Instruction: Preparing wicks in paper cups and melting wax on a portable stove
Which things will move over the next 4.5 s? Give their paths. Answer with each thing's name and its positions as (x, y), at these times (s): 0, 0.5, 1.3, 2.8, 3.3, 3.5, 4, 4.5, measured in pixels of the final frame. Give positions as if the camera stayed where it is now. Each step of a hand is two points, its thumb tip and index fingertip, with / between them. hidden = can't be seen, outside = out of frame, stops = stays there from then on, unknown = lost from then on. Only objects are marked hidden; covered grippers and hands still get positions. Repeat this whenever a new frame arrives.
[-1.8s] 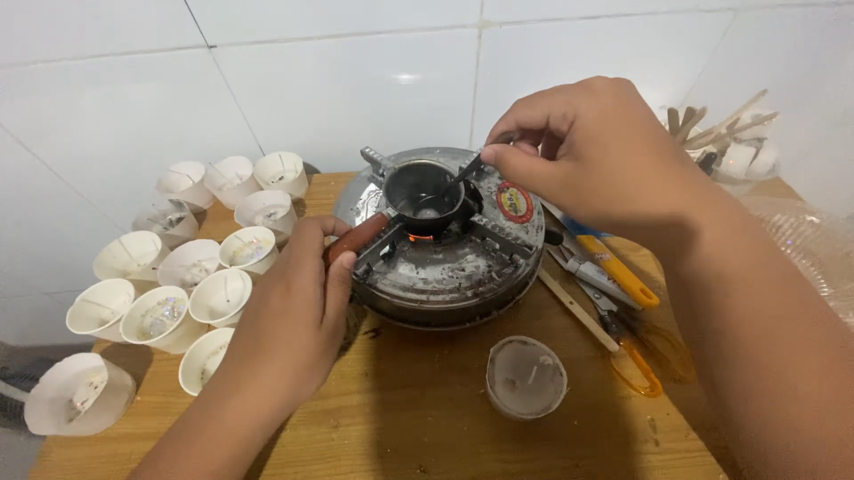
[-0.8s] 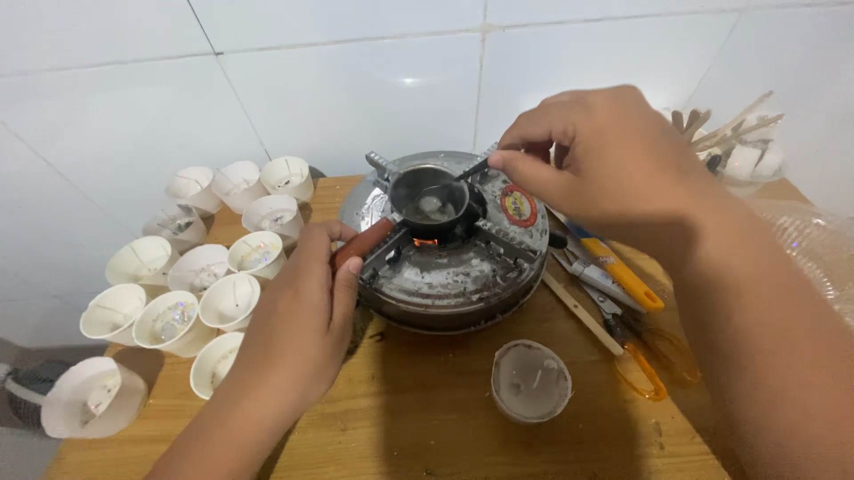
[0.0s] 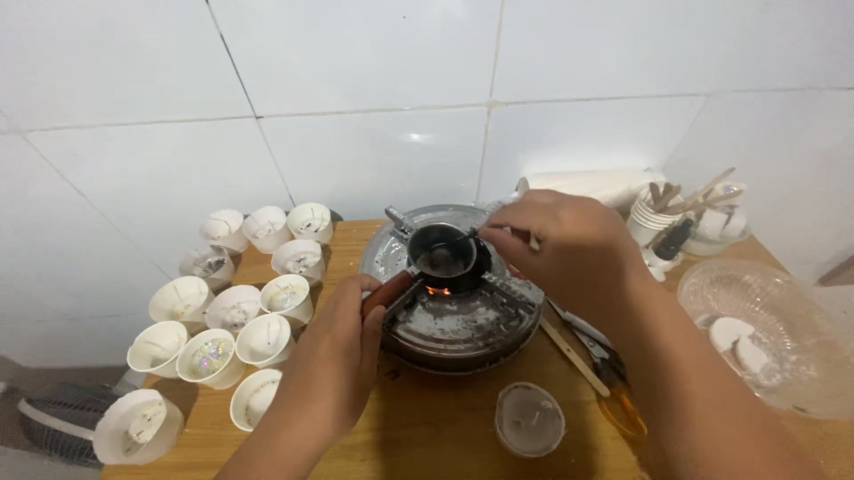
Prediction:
small metal spoon: (470, 235) (476, 234) (485, 246) stops
right hand: (489, 230)/(495, 235) (507, 228)/(511, 236) (529, 235)/(563, 262) (500, 235)/(495, 245) (509, 238)/(495, 244) (505, 236)/(503, 250) (510, 235)/(503, 244) (514, 231)/(505, 242)

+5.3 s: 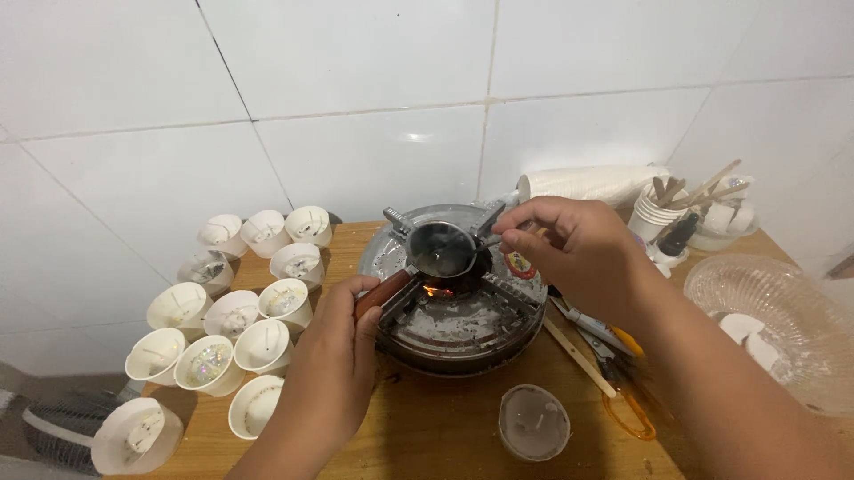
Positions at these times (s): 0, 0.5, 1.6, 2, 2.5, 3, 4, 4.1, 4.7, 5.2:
small metal spoon: (483, 244) (480, 245) (480, 255) (479, 260) (479, 255) (483, 265) (480, 250) (481, 247) stops
left hand: (371, 312)/(376, 284) (370, 310)/(375, 285) (369, 310)/(369, 288) (369, 312)/(360, 320) (369, 306)/(356, 321) (373, 313)/(359, 327) (373, 313)/(361, 327) (374, 314)/(360, 329) (380, 316)/(367, 331) (380, 319)/(372, 326)
right hand: (508, 237)/(500, 236) (508, 240)/(499, 235) (502, 251)/(499, 239) (499, 260)/(502, 257) (500, 253)/(502, 260) (500, 264)/(507, 270) (516, 243)/(509, 242) (516, 237)/(509, 237) (523, 225)/(521, 225) (507, 235)/(501, 233)

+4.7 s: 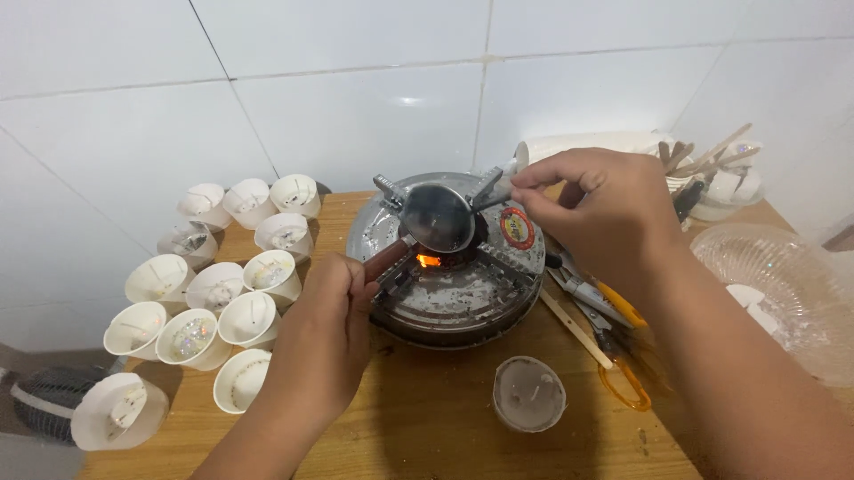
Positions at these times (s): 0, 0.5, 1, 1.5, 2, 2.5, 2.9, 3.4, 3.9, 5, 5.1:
small metal melting pot with wooden handle: (436, 220) (437, 221) (437, 218) (436, 221) (436, 220) (437, 221) (436, 222) (431, 223) (434, 224) (407, 193) (409, 194)
small metal spoon: (482, 207) (480, 213) (475, 204) (477, 225) (481, 216) (481, 208) (479, 197) (480, 209) (481, 211) (448, 186) (453, 188)
left hand: (369, 287)/(355, 303) (369, 290)/(361, 298) (368, 287)/(355, 299) (365, 285)/(354, 299) (368, 286)/(358, 298) (367, 287)/(357, 298) (368, 289)/(356, 300) (357, 280)/(342, 303) (358, 281)/(342, 306) (325, 266)/(309, 291) (321, 267)/(305, 292)
right hand: (520, 191)/(518, 191) (502, 201)/(496, 200) (514, 204)/(500, 203) (503, 227)/(498, 218) (510, 214)/(504, 204) (507, 193)/(499, 197) (514, 187)/(501, 187) (505, 188)/(495, 196) (502, 200)/(493, 202) (561, 274)/(549, 257) (561, 272)/(550, 256)

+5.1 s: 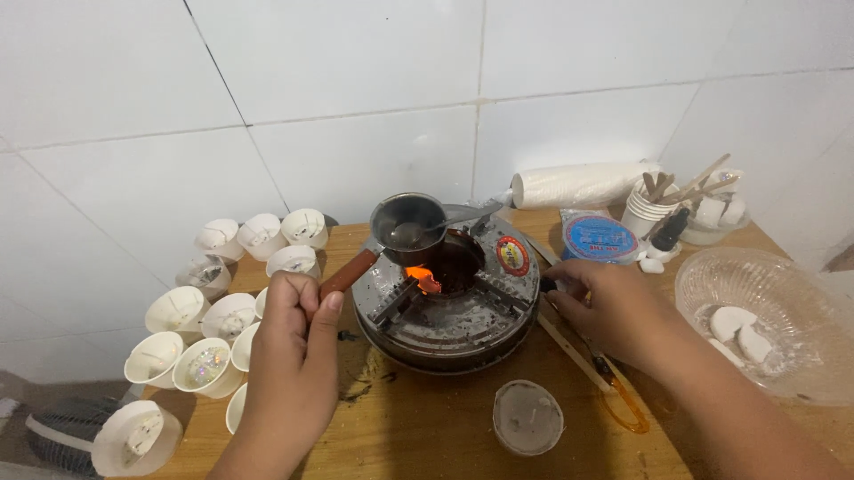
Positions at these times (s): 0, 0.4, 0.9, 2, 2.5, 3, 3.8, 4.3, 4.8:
small metal melting pot with wooden handle: (408, 228) (414, 231) (427, 240) (415, 237) (414, 236) (413, 234) (411, 233) (408, 225) (407, 223)
small metal spoon: (448, 221) (451, 234) (461, 248) (456, 240) (455, 238) (451, 236) (451, 234) (451, 223) (451, 221)
black stove control knob: (548, 284) (547, 283) (546, 284) (547, 273) (546, 263) stops
left hand: (328, 296)/(313, 320) (335, 300)/(317, 323) (346, 305)/(329, 327) (339, 300)/(322, 321) (339, 298)/(322, 322) (339, 298)/(323, 321) (337, 297)/(322, 321) (328, 294)/(313, 319) (327, 294)/(311, 319)
right hand: (555, 297)/(544, 282) (555, 295)/(545, 283) (555, 294)/(546, 286) (559, 279)/(544, 267) (561, 270)/(543, 264) (559, 274)/(540, 264) (559, 271)/(536, 259) (540, 339)/(543, 222) (519, 346)/(547, 216)

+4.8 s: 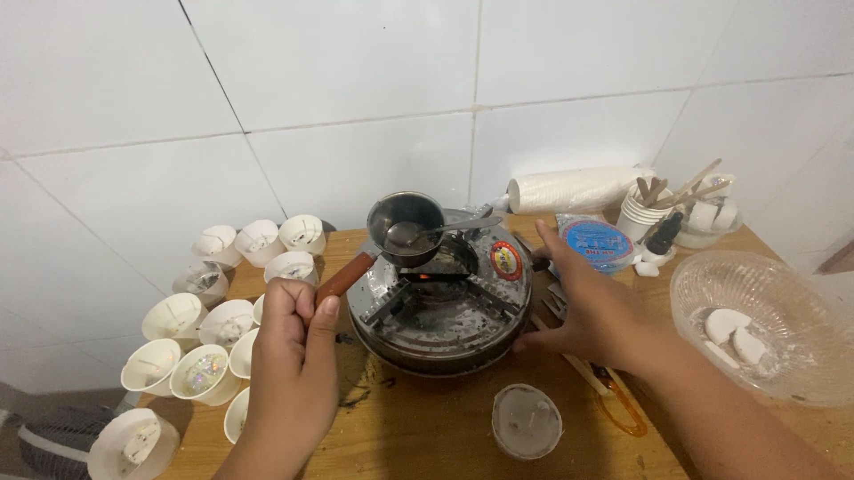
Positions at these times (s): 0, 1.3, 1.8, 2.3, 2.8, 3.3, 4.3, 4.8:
small metal melting pot with wooden handle: (406, 229) (394, 235) (396, 234) (399, 235) (412, 238) (425, 255) (432, 260) (433, 259)
small metal spoon: (448, 227) (434, 232) (435, 233) (438, 234) (451, 237) (467, 260) stops
left hand: (326, 300)/(311, 325) (324, 298)/(310, 319) (324, 299)/(310, 320) (328, 299)/(314, 321) (337, 302)/(323, 327) (359, 311)/(347, 327) (377, 321)/(353, 281) (365, 314)/(361, 301)
right hand: (517, 350)/(543, 221) (550, 274)/(533, 268) (555, 271)/(533, 268) (569, 281)/(531, 268) (577, 258)/(557, 232) (569, 266)/(558, 241) (543, 294)/(532, 250) (517, 301)/(524, 234)

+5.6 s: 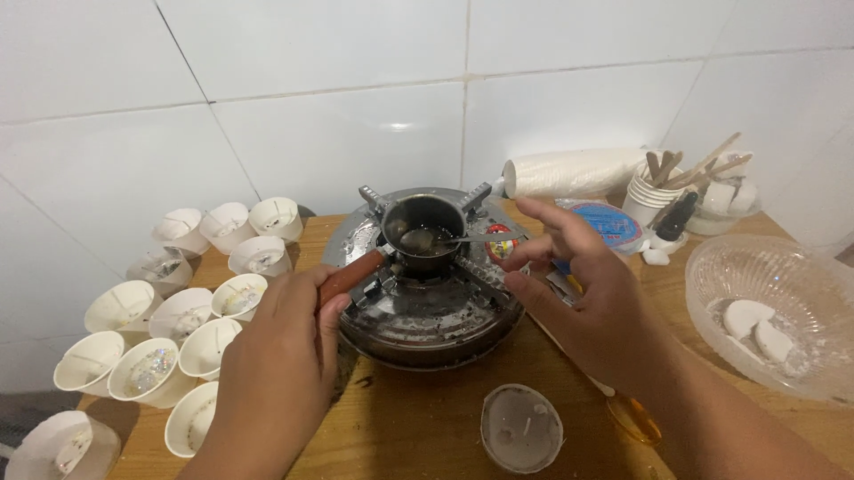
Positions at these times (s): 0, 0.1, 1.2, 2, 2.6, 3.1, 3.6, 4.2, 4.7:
small metal melting pot with wooden handle: (423, 233) (427, 231) (453, 251) (433, 265) (419, 290) (435, 261) (437, 259) (438, 259) (420, 234)
small metal spoon: (464, 240) (471, 240) (487, 253) (476, 264) (465, 285) (478, 256) (485, 259) (481, 264) (476, 253)
left hand: (337, 302)/(334, 283) (339, 305)/(336, 279) (363, 319)/(390, 306) (315, 314)/(308, 358) (318, 356)/(345, 362) (348, 315)/(364, 334) (352, 313)/(368, 335) (354, 316)/(393, 333) (342, 310)/(383, 319)
right hand: (514, 276)/(519, 206) (515, 275)/(531, 199) (551, 254)/(533, 260) (542, 270)/(525, 266) (519, 294)/(501, 285) (535, 267)/(512, 262) (542, 264)/(517, 255) (538, 274)/(517, 264) (542, 277)/(525, 263)

